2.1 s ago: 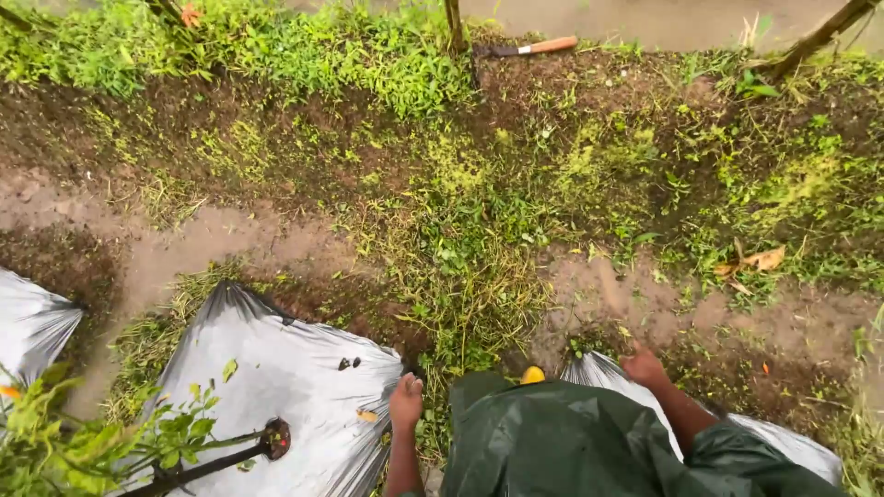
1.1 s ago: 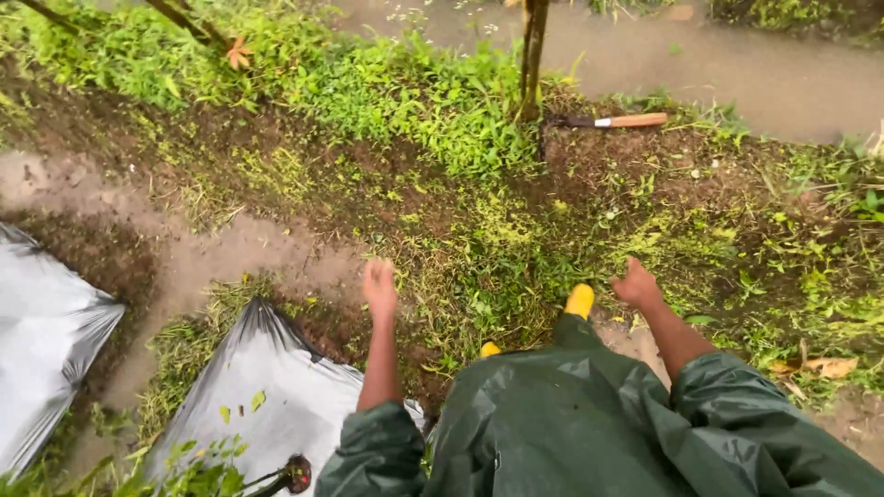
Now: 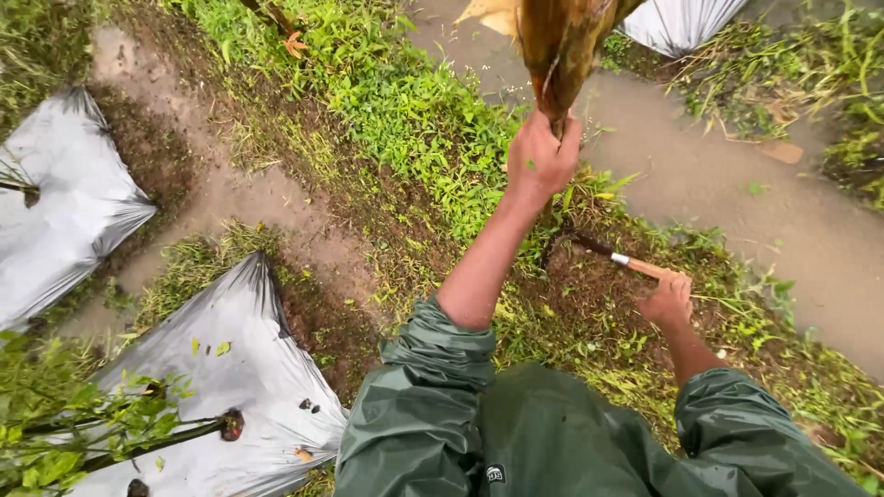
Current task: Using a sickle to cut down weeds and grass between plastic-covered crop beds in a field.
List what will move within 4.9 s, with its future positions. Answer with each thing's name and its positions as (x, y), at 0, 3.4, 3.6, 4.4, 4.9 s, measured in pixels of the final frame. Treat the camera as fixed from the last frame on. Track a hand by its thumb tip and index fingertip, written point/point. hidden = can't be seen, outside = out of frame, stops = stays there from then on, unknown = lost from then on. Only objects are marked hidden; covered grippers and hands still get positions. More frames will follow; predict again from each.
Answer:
sickle with wooden handle: (617, 257) (524, 324) (584, 304) (552, 292) (563, 289)
dry corn stalk with husk: (557, 97) hidden (465, 142) (408, 118) (348, 179)
right hand: (635, 297)/(671, 271) (508, 345)/(508, 345) (556, 307)/(551, 314) (529, 302)/(528, 307) (540, 307)/(542, 309)

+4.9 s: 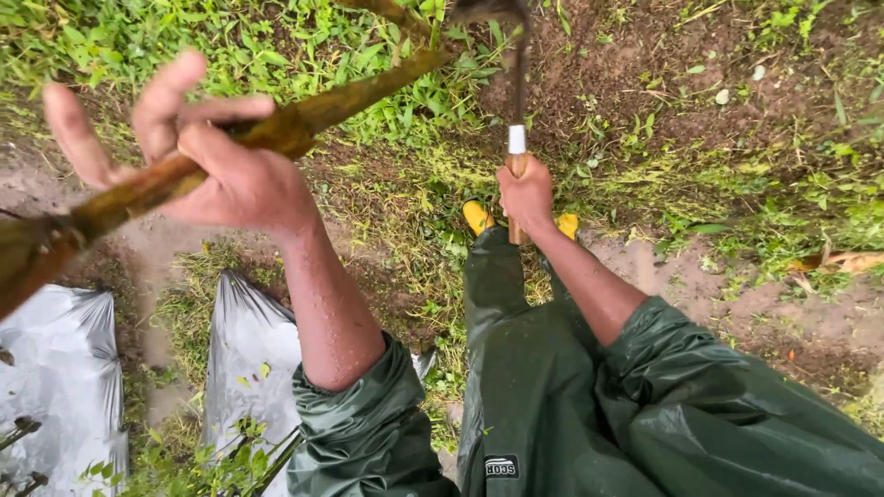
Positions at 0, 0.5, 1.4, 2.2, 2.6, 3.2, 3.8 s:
sickle with wooden handle: (517, 130) (520, 127) (547, 119) (606, 205) (635, 218) (776, 305) (874, 236)
dry corn stalk with husk: (193, 163) (217, 260) (352, 286) (388, 299) (479, 252) (603, 239) (699, 115)
left hand: (167, 105)/(57, 118) (182, 241)/(148, 250) (325, 300)/(322, 294) (384, 297)/(378, 292) (459, 244)/(460, 237) (628, 240)/(619, 233) (540, 218)/(536, 206)
right hand: (501, 170)/(504, 172) (503, 172)/(506, 172) (523, 153)/(527, 159) (600, 231)/(608, 242) (616, 252)/(632, 258) (726, 320)/(741, 330) (803, 235)/(812, 245)

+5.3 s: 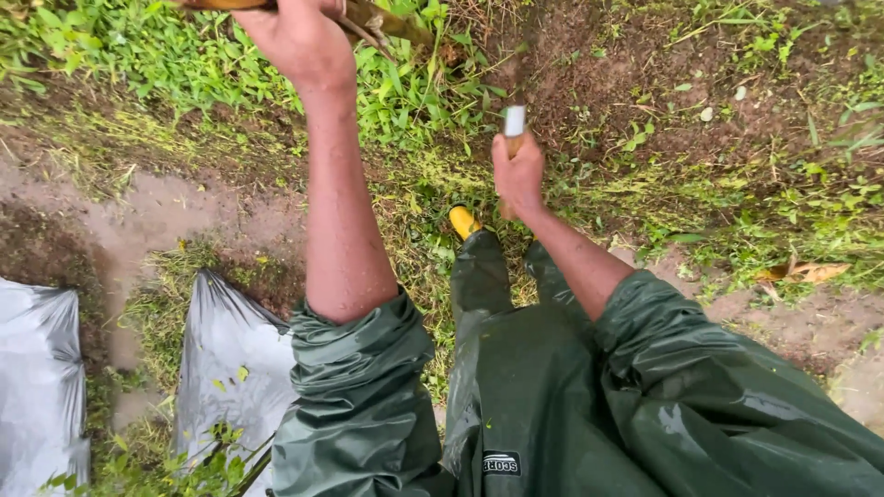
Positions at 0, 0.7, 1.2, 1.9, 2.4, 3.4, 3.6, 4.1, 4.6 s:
sickle with wooden handle: (515, 117) (474, 123) (507, 109) (482, 126) (524, 85) (549, 229) (604, 226) (687, 248) (682, 264)
thin bare corn stalk: hidden (191, 22) (177, 157) (186, 197) (210, 216) (289, 286) (368, 258) (636, 83) outside
right hand: (497, 143)/(498, 148) (470, 161)/(471, 167) (483, 139)/(482, 145) (480, 153)/(481, 159) (494, 121)/(492, 127) (551, 258)/(555, 266) (604, 260)/(606, 265) (671, 275)/(671, 281) (667, 290)/(668, 306)

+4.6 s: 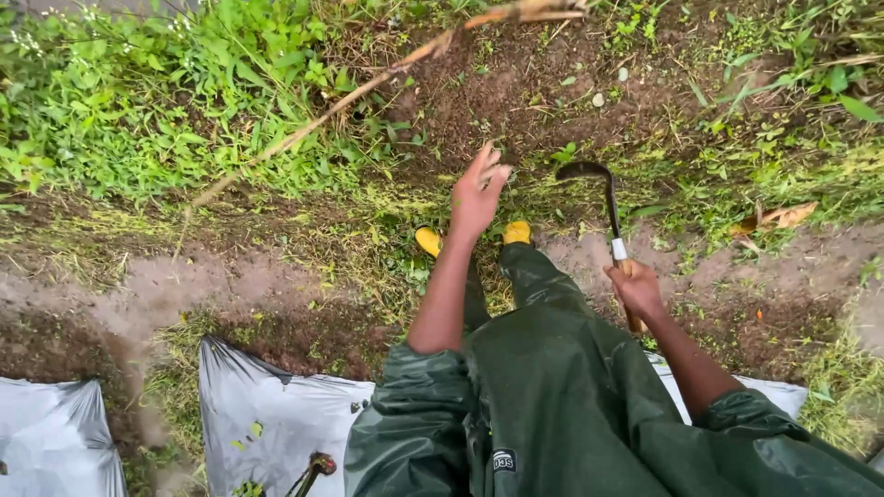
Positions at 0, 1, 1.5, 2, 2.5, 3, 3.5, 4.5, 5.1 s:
sickle with wooden handle: (616, 242) (498, 99) outside (480, 175) (413, 225) (418, 197) (437, 183) (425, 199) (328, 219)
thin bare corn stalk: (463, 28) (343, 106) hidden hidden hidden hidden hidden hidden hidden
left hand: (506, 170)/(488, 145) (459, 343)/(453, 339) (447, 343)/(444, 342) (428, 338)/(427, 337) (404, 345)/(403, 344) (415, 349)/(414, 346) (427, 359)/(423, 355) (407, 370)/(401, 364) (367, 381)/(367, 372)
right hand: (608, 269)/(612, 284) (527, 92)/(535, 100) outside (483, 189)/(474, 204) (421, 236)/(420, 254) (421, 208)/(413, 229) (436, 198)/(425, 217) (410, 205)/(396, 218) (336, 230)/(327, 241)

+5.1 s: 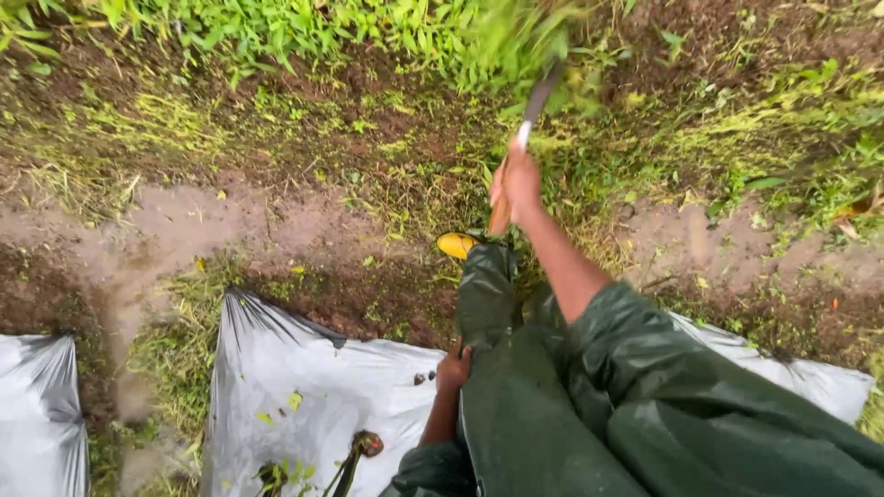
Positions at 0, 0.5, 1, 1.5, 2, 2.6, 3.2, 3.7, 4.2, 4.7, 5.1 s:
sickle with wooden handle: (526, 127) (542, 145) (536, 143) (545, 126) (558, 117) (561, 130) (524, 137) (525, 132) (537, 128) (570, 129) (542, 113)
left hand: (472, 347)/(462, 338) (478, 351)/(470, 341) (477, 349)/(467, 339) (466, 336)/(454, 331) (451, 328)/(447, 324) (456, 326)/(447, 319) (461, 323)/(447, 315) (458, 313)/(440, 303) (413, 286)/(404, 277) (419, 228)/(409, 215) (404, 206)/(395, 196)
right hand: (532, 142)/(516, 156) (537, 153)/(522, 172) (532, 150)/(513, 169) (538, 141)/(516, 154) (548, 130)/(522, 142) (541, 145)/(519, 165) (516, 150)/(511, 172) (519, 147)/(507, 162) (532, 148)/(514, 160) (561, 144)/(542, 156) (541, 130)/(533, 144)

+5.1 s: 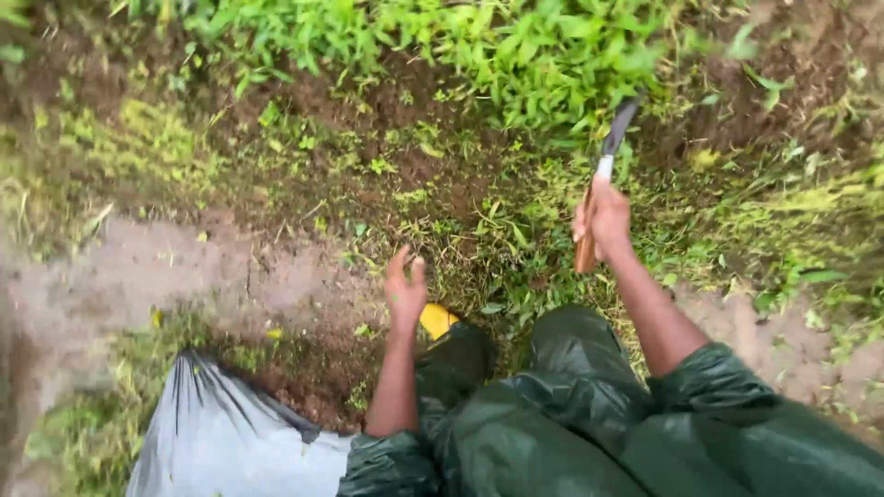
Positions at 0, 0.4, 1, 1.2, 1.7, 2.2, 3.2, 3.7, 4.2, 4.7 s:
sickle with wooden handle: (606, 160) (615, 169) (641, 125) (597, 169) (611, 163) (629, 153) (670, 159) (670, 138) (678, 138) (595, 187)
left hand: (421, 259)/(410, 246) (415, 242)/(402, 222) (374, 238)/(362, 220) (387, 234)/(373, 216) (386, 234)/(374, 217) (381, 238)/(374, 223) (400, 234)/(394, 221) stops
right hand: (603, 180)/(592, 195) (608, 186)/(595, 200) (622, 149)/(605, 166) (590, 184)/(578, 201) (597, 175)/(588, 193) (621, 169)/(607, 186) (659, 175)/(639, 192) (652, 159)/(629, 172) (652, 154)/(630, 170) (590, 208)/(582, 225)

